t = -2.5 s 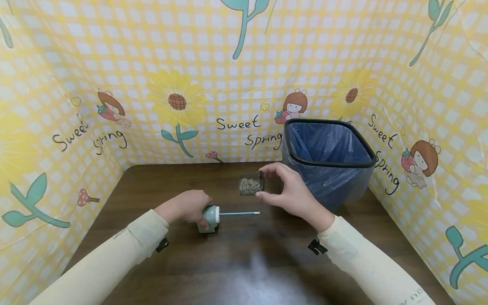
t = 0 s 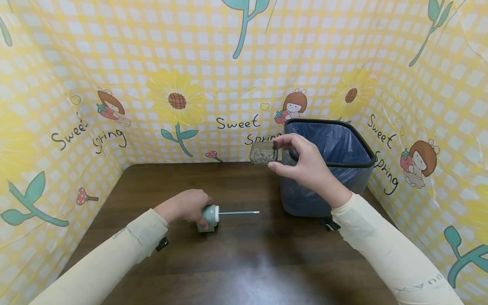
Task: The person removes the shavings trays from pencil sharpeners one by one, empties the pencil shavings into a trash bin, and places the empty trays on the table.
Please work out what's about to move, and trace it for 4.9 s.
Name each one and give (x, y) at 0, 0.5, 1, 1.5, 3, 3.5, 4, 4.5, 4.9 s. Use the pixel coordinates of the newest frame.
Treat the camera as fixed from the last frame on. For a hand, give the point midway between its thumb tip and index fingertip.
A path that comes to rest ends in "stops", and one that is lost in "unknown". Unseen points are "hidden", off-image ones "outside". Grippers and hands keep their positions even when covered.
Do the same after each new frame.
clear plastic shavings tray: (263, 154) (267, 149) (270, 145) (274, 142) (292, 138) (298, 137) (303, 136) (308, 135) (311, 136)
right hand: (264, 153) (267, 149) (271, 145) (274, 142) (291, 140) (298, 138) (301, 139) (306, 138) (308, 137)

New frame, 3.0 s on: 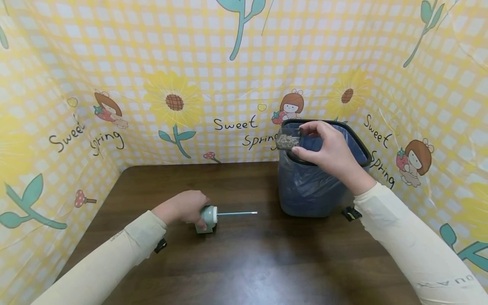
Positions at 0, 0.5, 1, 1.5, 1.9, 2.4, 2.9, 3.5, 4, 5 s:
clear plastic shavings tray: (289, 138) (295, 137) (299, 137) (304, 135) (307, 136) (310, 135) (312, 135) stops
right hand: (288, 140) (294, 139) (298, 139) (303, 138) (305, 137) (307, 137) stops

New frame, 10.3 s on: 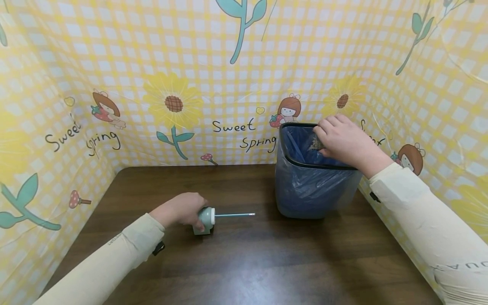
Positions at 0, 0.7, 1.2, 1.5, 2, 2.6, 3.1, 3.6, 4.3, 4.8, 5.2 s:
right hand: (309, 143) (309, 143) (307, 141) (308, 143) (308, 143) (307, 141) (308, 138) (306, 134) stops

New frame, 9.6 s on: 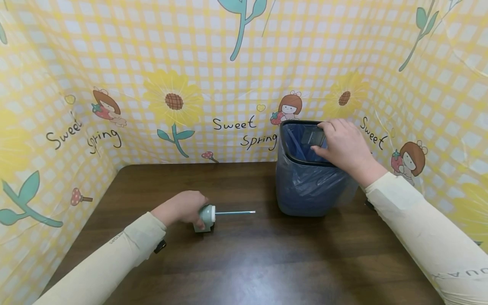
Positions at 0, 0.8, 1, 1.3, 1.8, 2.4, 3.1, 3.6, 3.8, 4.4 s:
clear plastic shavings tray: (313, 136) (314, 135) (314, 135) (314, 135) (316, 134) (314, 132) (307, 131) (301, 131) (298, 130) (288, 130)
right hand: (307, 138) (311, 137) (311, 136) (312, 136) (314, 135) (312, 132) (305, 132) (299, 131) (296, 131) (287, 131)

